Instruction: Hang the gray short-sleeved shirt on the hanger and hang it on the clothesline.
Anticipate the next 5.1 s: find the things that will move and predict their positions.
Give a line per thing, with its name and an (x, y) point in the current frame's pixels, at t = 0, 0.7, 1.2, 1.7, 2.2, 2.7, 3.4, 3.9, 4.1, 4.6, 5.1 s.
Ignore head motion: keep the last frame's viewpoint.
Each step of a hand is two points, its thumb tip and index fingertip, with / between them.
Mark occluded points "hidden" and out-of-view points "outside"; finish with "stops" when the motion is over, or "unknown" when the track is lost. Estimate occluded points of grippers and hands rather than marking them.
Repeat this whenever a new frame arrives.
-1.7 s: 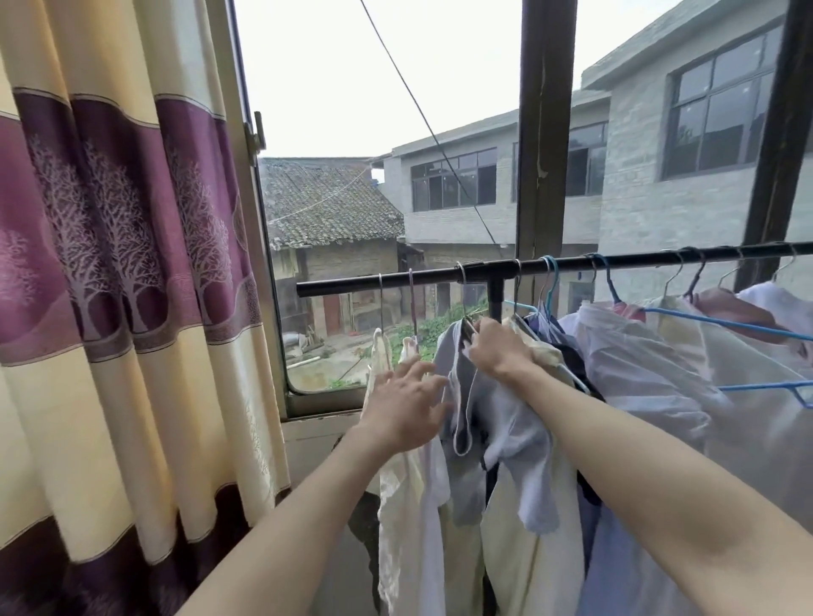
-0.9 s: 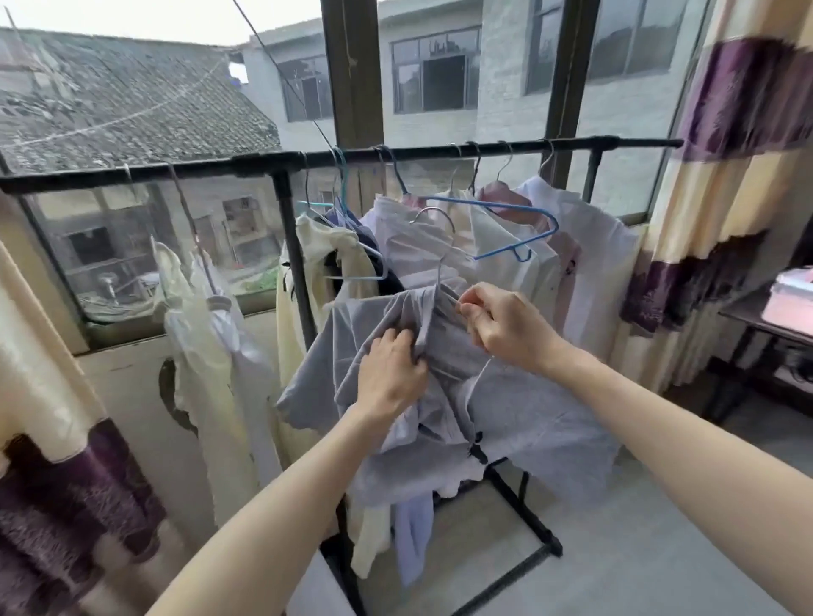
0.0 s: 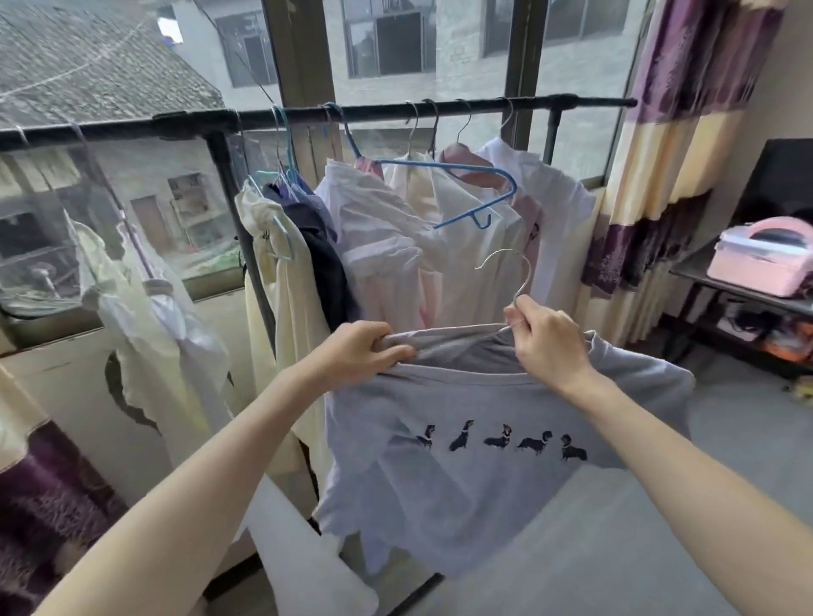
gray T-shirt with dog print: (476, 451) (439, 422) (436, 402) (439, 439) (455, 442) (468, 470) (476, 468) (481, 474) (479, 470) (471, 467) (456, 467)
white wire hanger: (511, 324) (463, 311) (471, 335) (501, 307) (536, 331) (556, 349) (536, 359) (524, 364) (507, 368) (520, 362) (530, 361)
left hand: (411, 348)/(374, 356) (401, 284)/(368, 301) (405, 283)/(376, 294) (401, 297)/(389, 301) (386, 369)/(372, 371) (372, 387)/(370, 358) (432, 397)/(410, 404) (419, 387)/(413, 396) (412, 386)/(410, 402) (387, 390)/(386, 373) (372, 380)/(377, 368)
right hand: (509, 305)/(518, 321) (474, 310)/(486, 327) (455, 343)/(463, 348) (496, 287)/(498, 312) (538, 306)/(534, 337) (564, 327)/(554, 354) (536, 340)/(534, 364) (520, 343)/(520, 369) (506, 351)/(509, 372) (519, 343)/(517, 367) (531, 342)/(525, 366)

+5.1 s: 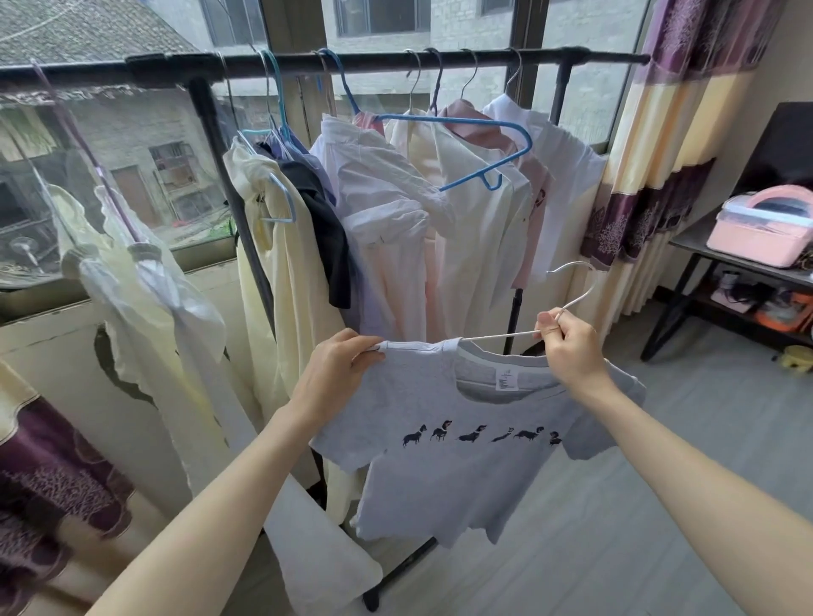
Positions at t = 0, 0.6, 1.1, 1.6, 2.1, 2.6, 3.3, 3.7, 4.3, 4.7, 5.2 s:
gray T-shirt with dog print: (464, 438) (494, 452) (481, 440) (465, 451) (448, 418) (468, 423) (475, 438) (413, 468) (244, 338) (241, 322) (231, 328)
white wire hanger: (540, 330) (528, 343) (518, 340) (497, 315) (477, 298) (481, 297) (460, 325) (331, 326) (158, 138) (142, 155) (143, 151)
left hand: (376, 352)/(380, 340) (415, 372)/(412, 349) (418, 338)/(410, 356) (414, 334)/(407, 352) (393, 316)/(399, 329) (401, 319)/(406, 328) (401, 334)/(406, 334) (285, 282)/(285, 279) (142, 227)/(121, 195) (148, 260)/(134, 216) (147, 193)/(139, 163)
right hand: (541, 311)/(535, 336) (526, 322)/(525, 347) (515, 319)/(517, 345) (607, 322)/(588, 303) (633, 364)/(621, 359) (657, 377)/(659, 361) (502, 332)/(498, 349) (373, 334)/(366, 357) (162, 146)/(159, 174) (155, 171)/(152, 181) (207, 133)/(218, 131)

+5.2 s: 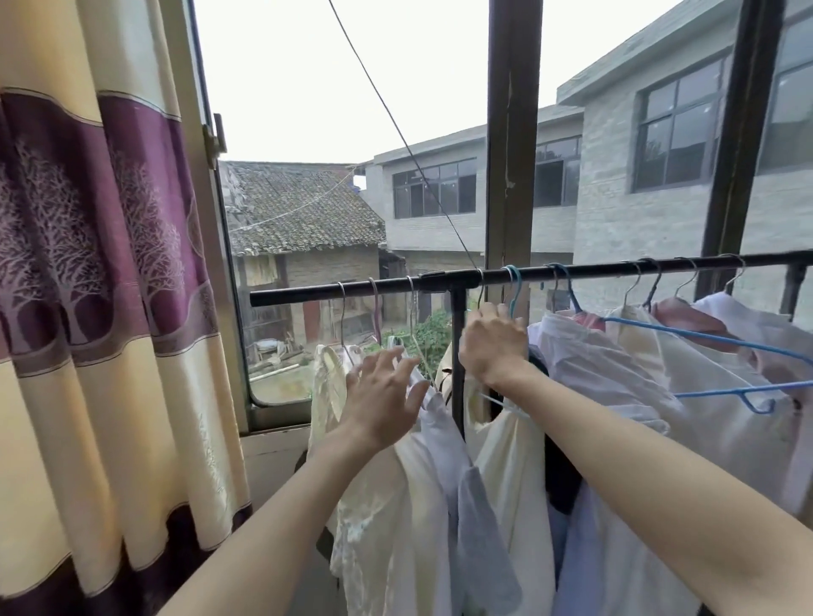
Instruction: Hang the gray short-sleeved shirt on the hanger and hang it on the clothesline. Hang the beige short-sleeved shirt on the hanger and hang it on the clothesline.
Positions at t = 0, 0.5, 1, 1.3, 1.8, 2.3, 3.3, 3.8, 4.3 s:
gray T-shirt with dog print: (467, 514) (461, 511) (438, 518) (440, 474) stops
beige top with black bows: (508, 476) (525, 467) (560, 465) (625, 494) (776, 588) outside outside outside outside
pale blue hanger with metal hook: (498, 396) (552, 388) (613, 381) (804, 413) outside outside outside outside outside
left hand: (426, 377)/(420, 350) (465, 396)/(457, 392) (478, 387)/(472, 380) (543, 406)/(525, 371) (680, 445)/(666, 456) outside outside outside/(790, 532) (773, 489)/(751, 489)
right hand: (470, 330)/(473, 326) (539, 348)/(532, 352) (565, 340)/(562, 345) (623, 363)/(647, 379) (791, 427)/(807, 446) outside outside outside outside

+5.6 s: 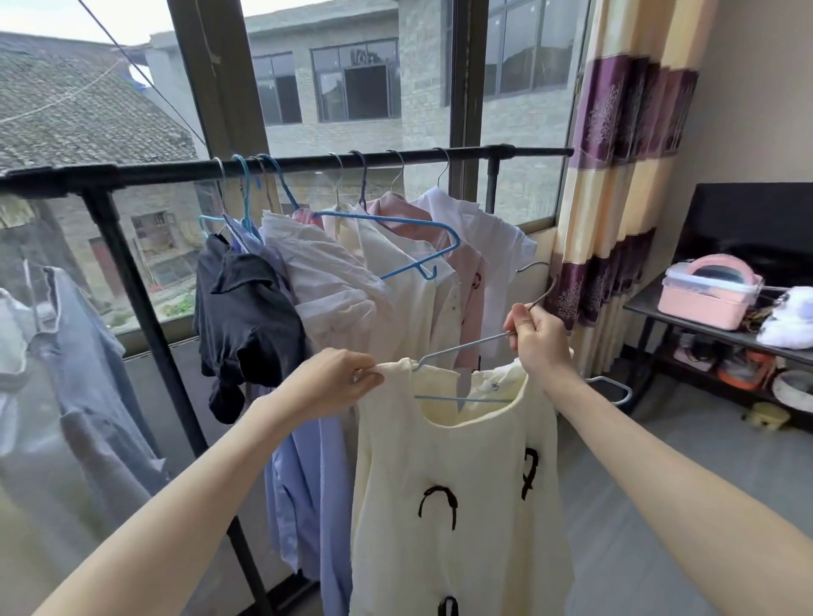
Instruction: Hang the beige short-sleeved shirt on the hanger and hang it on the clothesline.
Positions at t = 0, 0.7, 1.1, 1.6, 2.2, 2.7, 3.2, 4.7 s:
beige top with black bows: (457, 489) (473, 492) (448, 500) (468, 497) (465, 510) (483, 501) (478, 491) (450, 537)
pale blue hanger with metal hook: (508, 358) (507, 361) (493, 364) (462, 351) (497, 369) (520, 361) (530, 340) (385, 436)
left hand: (379, 375)/(359, 383) (425, 364)/(410, 375) (409, 371)/(397, 387) (375, 365)/(371, 377) (411, 365)/(410, 367) (390, 385)/(382, 368) (436, 368)/(421, 351) (307, 429)/(296, 444)
right hand: (517, 303)/(506, 330) (502, 304)/(496, 333) (556, 364)/(557, 374) (595, 365)/(581, 352) (498, 340)/(500, 353) (537, 329)/(528, 342) (560, 314)/(547, 327) (360, 403)/(354, 408)

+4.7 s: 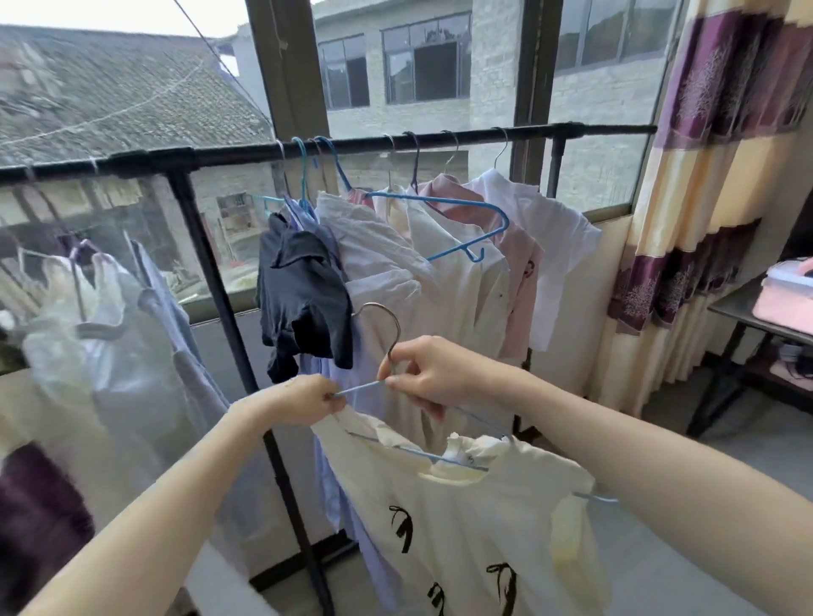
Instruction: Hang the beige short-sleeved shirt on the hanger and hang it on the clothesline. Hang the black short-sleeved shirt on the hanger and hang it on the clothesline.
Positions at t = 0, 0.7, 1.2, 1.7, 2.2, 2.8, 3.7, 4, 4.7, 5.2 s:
beige top with black bows: (476, 521) (265, 350) (255, 333) (293, 366) stops
pale blue hanger with metal hook: (413, 413) outside (17, 122) (313, 242) stops
black collared short-sleeved shirt: (302, 298) (302, 298) (302, 298) (308, 294) (331, 264) (532, 382) (653, 435) (625, 449) (566, 433) (555, 362)
pale pink wire hanger: (288, 201) (288, 201) (288, 201) (285, 205) (347, 185) (582, 274) (656, 294) (653, 311) (609, 328) (600, 308)
left hand: (344, 399)/(334, 412) (137, 224)/(139, 201) (161, 197)/(153, 141) (226, 218)/(231, 181) (235, 227)/(253, 217) (500, 320)/(511, 310) (562, 383)/(535, 368) (511, 357)/(522, 358) (510, 332)/(506, 342) (533, 276)/(504, 276)
right hand: (391, 379)/(385, 383) (226, 188)/(207, 190) (208, 211)/(207, 201) (286, 214)/(295, 198) (345, 187)/(346, 186) (576, 262)/(585, 286) (668, 267)/(655, 272) (660, 281)/(643, 297) (606, 302)/(622, 319) (605, 290)/(610, 295)

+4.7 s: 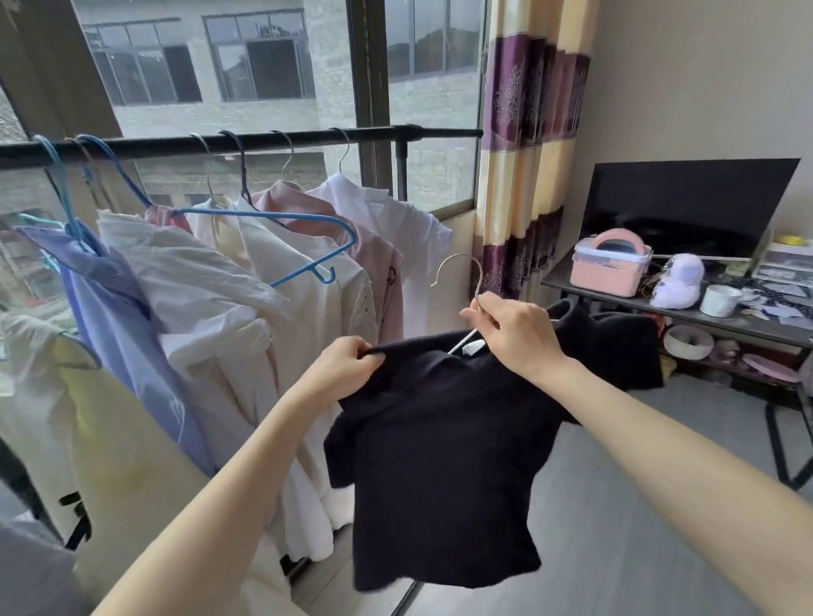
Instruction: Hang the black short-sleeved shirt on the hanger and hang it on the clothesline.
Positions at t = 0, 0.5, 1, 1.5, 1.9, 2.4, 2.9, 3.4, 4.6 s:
black collared short-sleeved shirt: (451, 451) (428, 382) (431, 425) (451, 430) (471, 409) (455, 435) (445, 426) (490, 435) (432, 473)
pale pink wire hanger: (473, 333) (462, 316) (461, 319) (517, 308) (542, 323) (539, 367) (531, 331) (514, 345) (473, 348)
left hand: (380, 353)/(378, 364) (392, 291)/(362, 295) (382, 282)/(365, 291) (365, 346)/(341, 314) (349, 327)/(363, 371) (312, 268)/(322, 289) (329, 292)/(335, 286) (373, 330)/(362, 318) (410, 369)/(425, 382)
right hand: (466, 307)/(482, 320) (463, 297)/(469, 300) (462, 296)/(468, 311) (533, 281)/(530, 310) (565, 301)/(556, 328) (551, 341)/(551, 364) (563, 303)/(553, 325) (528, 306)/(524, 331) (535, 364)/(552, 343)

